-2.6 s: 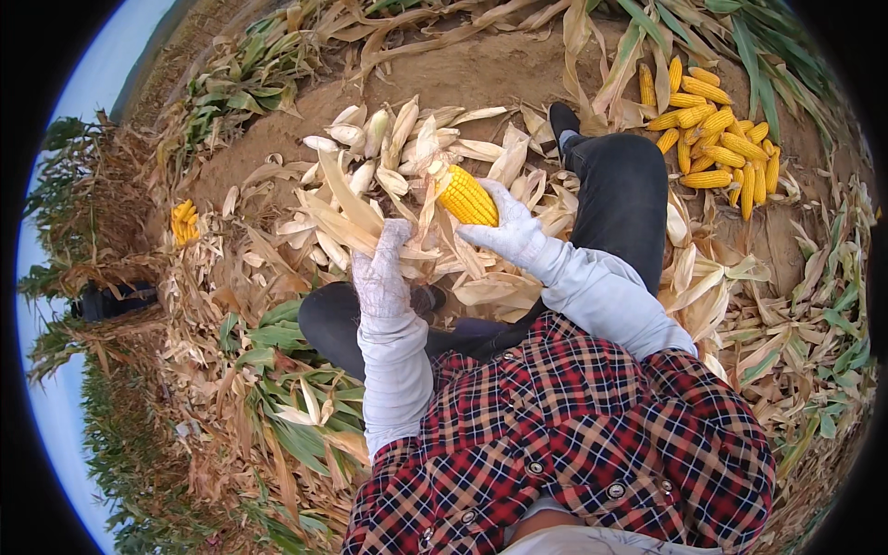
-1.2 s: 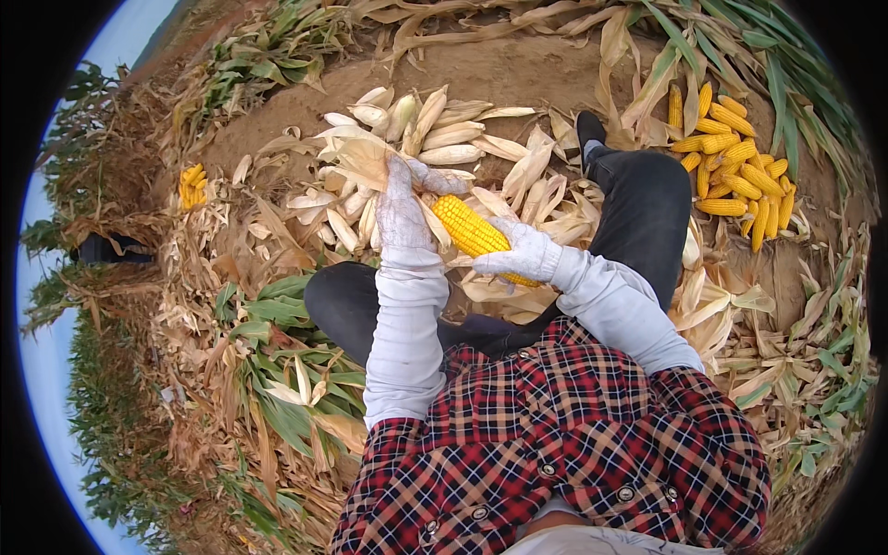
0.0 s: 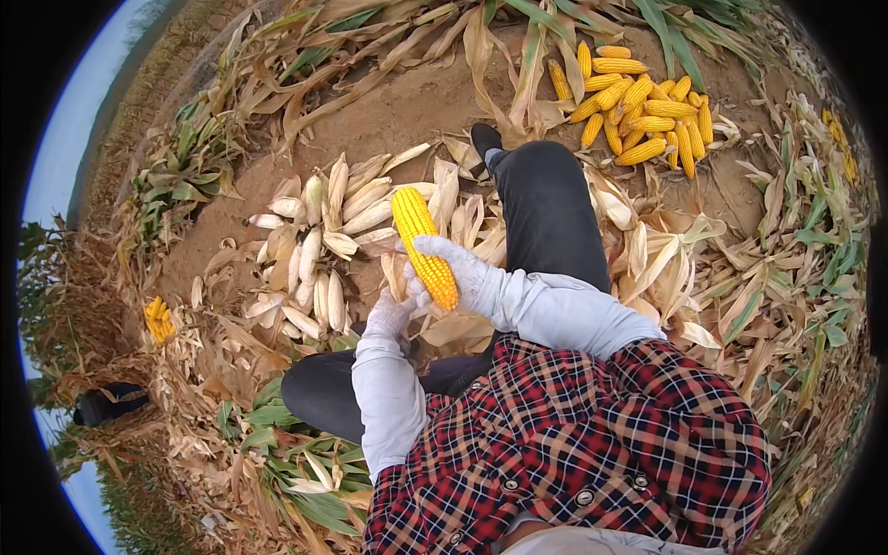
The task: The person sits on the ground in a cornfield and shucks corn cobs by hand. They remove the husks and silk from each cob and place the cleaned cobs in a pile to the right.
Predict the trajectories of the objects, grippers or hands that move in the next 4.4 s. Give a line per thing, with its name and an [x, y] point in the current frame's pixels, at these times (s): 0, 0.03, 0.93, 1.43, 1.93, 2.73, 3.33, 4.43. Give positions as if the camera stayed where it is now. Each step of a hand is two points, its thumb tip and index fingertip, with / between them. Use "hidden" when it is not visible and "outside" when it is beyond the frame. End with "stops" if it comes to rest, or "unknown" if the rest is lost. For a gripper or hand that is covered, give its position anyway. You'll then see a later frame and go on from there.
large yellow corn cob: [425, 248] [429, 243] [497, 235] hidden hidden hidden hidden hidden
tapered ear of corn: [337, 189] [337, 189] [337, 189] [337, 189] [337, 189] [337, 189] [339, 164] [310, 257]
left hand: [414, 295]/[397, 289] [425, 295]/[409, 282] [384, 230]/[395, 245] [439, 261]/[430, 264] [450, 212]/[433, 197] [466, 260]/[465, 262] [350, 215]/[343, 217] [325, 256]/[326, 240]
right hand: [425, 239]/[406, 243] [430, 235]/[413, 239] [530, 226]/[467, 237] [573, 70]/[534, 60] [597, 70]/[561, 64] [597, 68]/[557, 65] [597, 66]/[558, 66] [381, 278]/[370, 236]

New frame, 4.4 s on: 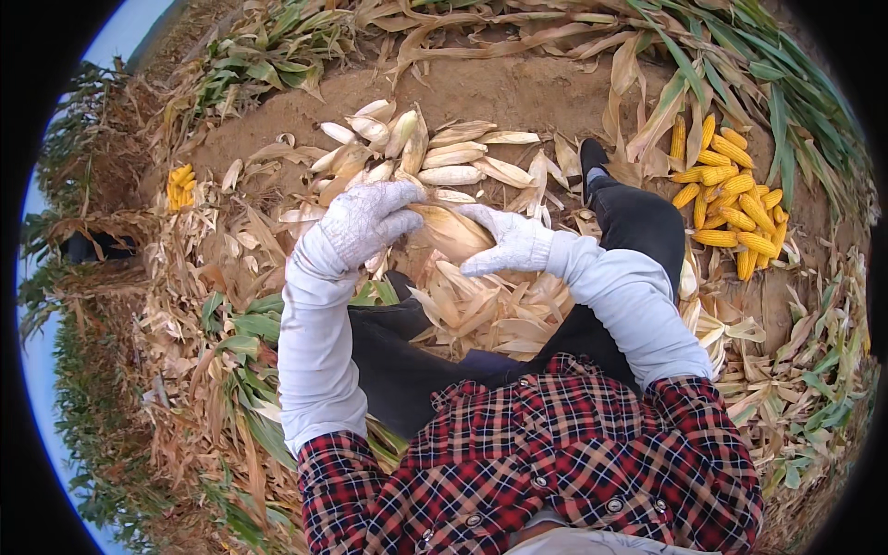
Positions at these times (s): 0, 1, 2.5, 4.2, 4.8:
tapered ear of corn: [447, 230] [472, 210] [543, 203] [477, 251] [496, 213]
left hand: [412, 219]/[418, 202] [429, 196]/[431, 195] [431, 271]/[435, 269] [497, 250]/[489, 230] [466, 249]/[454, 226]
right hand: [464, 264]/[458, 214] [457, 240]/[465, 203] [546, 158]/[532, 157] [472, 225]/[462, 214] [530, 170]/[513, 166]

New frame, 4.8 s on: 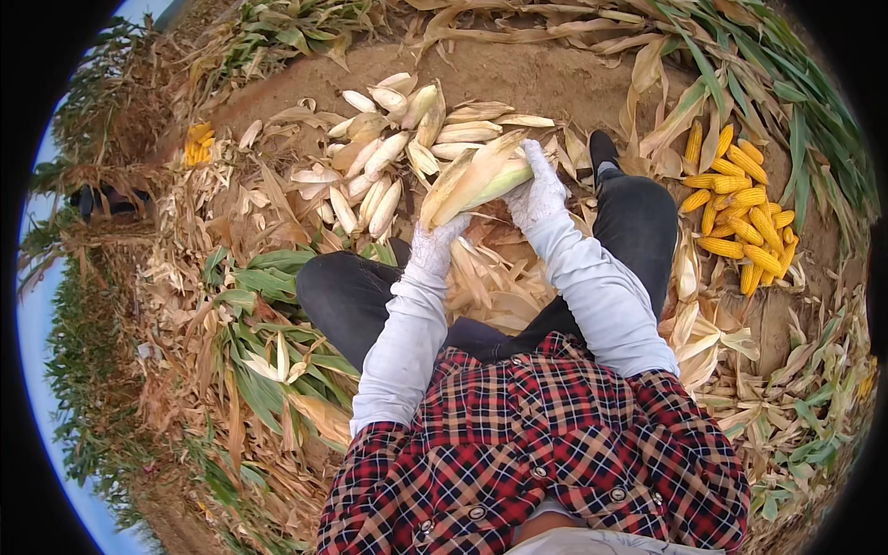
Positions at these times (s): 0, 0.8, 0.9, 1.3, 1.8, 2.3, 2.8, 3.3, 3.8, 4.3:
tapered ear of corn: [493, 178] [511, 186] [495, 196] [466, 195] [451, 214] [447, 214] [455, 221] [452, 218] [469, 232] [508, 183]
left hand: [463, 215]/[454, 195] [461, 198]/[455, 189] [494, 224]/[471, 190] [459, 206]/[446, 186] [418, 198]/[423, 193] [417, 201]/[421, 203] [410, 198]/[419, 194] [414, 200]/[424, 194] [443, 201]/[458, 207] [450, 263]/[458, 263]
right hand: [533, 144]/[517, 141] [534, 137]/[524, 137] [515, 147]/[501, 146] [479, 176]/[452, 183] [452, 232]/[458, 206] [450, 239]/[457, 210] [459, 214]/[445, 220] [456, 213]/[444, 214] [463, 196]/[444, 207] [529, 144]/[500, 159]

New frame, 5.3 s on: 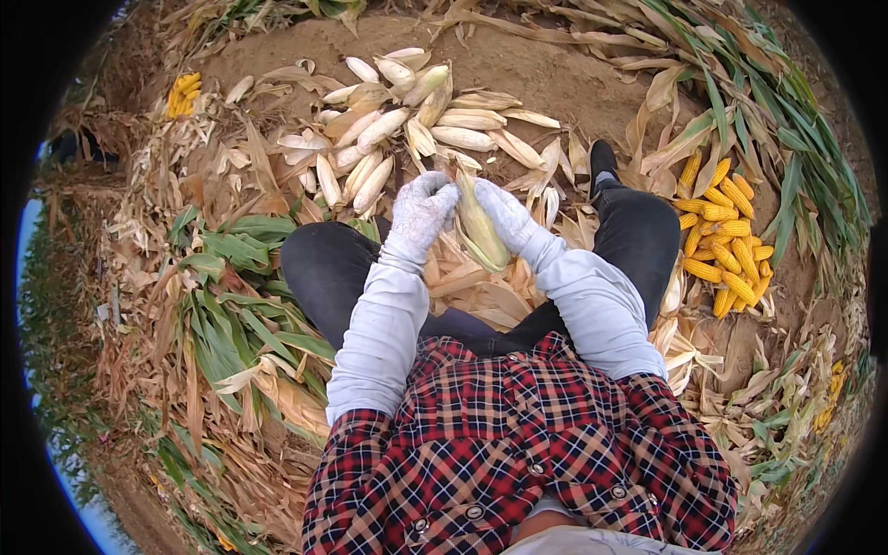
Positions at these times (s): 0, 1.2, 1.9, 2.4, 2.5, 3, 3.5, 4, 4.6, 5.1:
tapered ear of corn: [477, 222] [522, 187] [512, 191] [506, 182] [504, 181] [506, 176] [477, 211] [471, 205] [479, 208] [515, 191]
left hand: [456, 189]/[456, 188] [450, 220]/[463, 208] [482, 229]/[462, 211] [505, 220]/[499, 207] [506, 228]/[500, 212] [469, 198]/[459, 190] [453, 183]/[450, 182] [446, 187]/[442, 192] [452, 188]/[457, 191] [410, 184]/[420, 175]
right hand: [477, 187]/[460, 179] [571, 151]/[541, 157] [545, 139]/[521, 148] [493, 177]/[506, 164] [491, 176]/[501, 166] [520, 154]/[501, 161] [458, 209]/[463, 189] [451, 218]/[462, 193] [469, 191]/[481, 175] [535, 159]/[521, 166]

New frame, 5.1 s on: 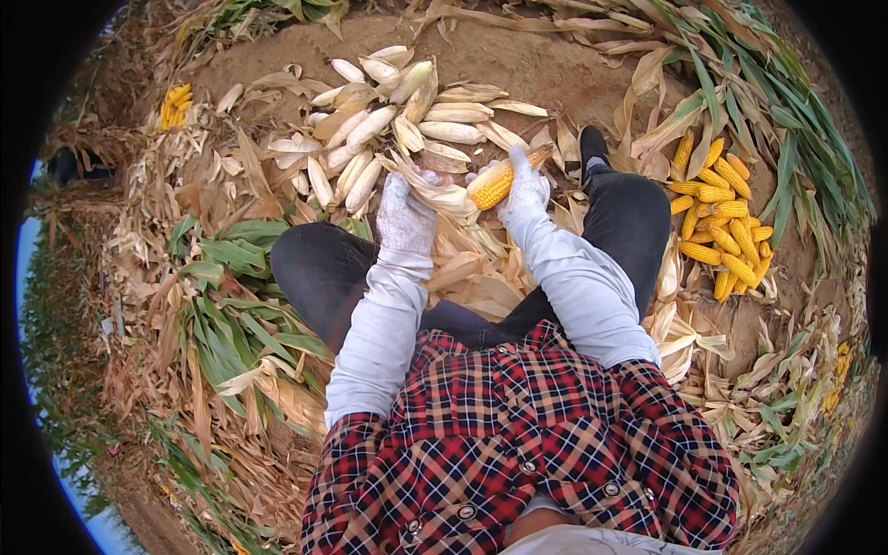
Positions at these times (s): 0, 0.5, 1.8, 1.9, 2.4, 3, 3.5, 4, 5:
tapered ear of corn: [502, 180] [515, 160] [478, 190] [473, 193] [468, 206] [467, 210] [468, 206] [465, 195] [517, 160]
left hand: [396, 178]/[406, 169] [424, 179]/[393, 153] [446, 181]/[442, 177] [446, 180]/[442, 176] [439, 183]/[435, 188] [444, 189]/[445, 193] [433, 181]/[437, 184] [428, 179]/[430, 184] [385, 181]/[381, 176]
right hand: [521, 148]/[509, 155] [502, 141]/[521, 128] [488, 149]/[464, 164] [480, 153]/[458, 166] [473, 168]/[453, 168] [457, 188]/[458, 174] [474, 163]/[447, 177] [455, 180]/[452, 168] [522, 139]/[525, 138]

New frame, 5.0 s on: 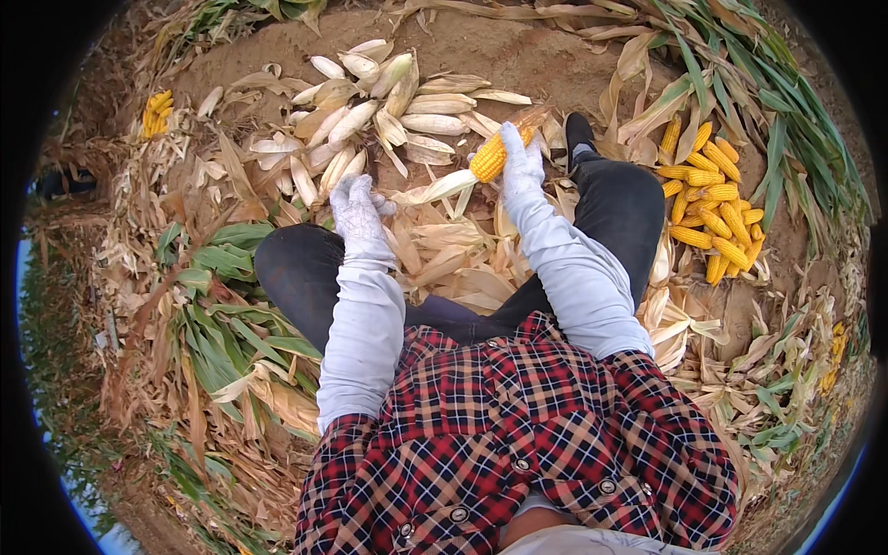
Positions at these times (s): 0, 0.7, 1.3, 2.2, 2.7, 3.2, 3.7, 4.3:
tapered ear of corn: [501, 150] [478, 173] [487, 161] [439, 206] [443, 203] [531, 151] hidden hidden
left hand: [367, 178]/[362, 173] [481, 212]/[466, 202] [468, 203]/[460, 202] [381, 133]/[405, 139] [355, 135]/[374, 138] [462, 204]/[447, 194] [434, 169]/[424, 172] [365, 189]/[354, 195]
right hand: [505, 129]/[509, 127] [485, 136]/[473, 144] [467, 145]/[487, 123] [429, 219]/[439, 167] [452, 180]/[436, 178] [561, 131]/[527, 129] [646, 75]/[607, 59] [576, 73]/[535, 71]

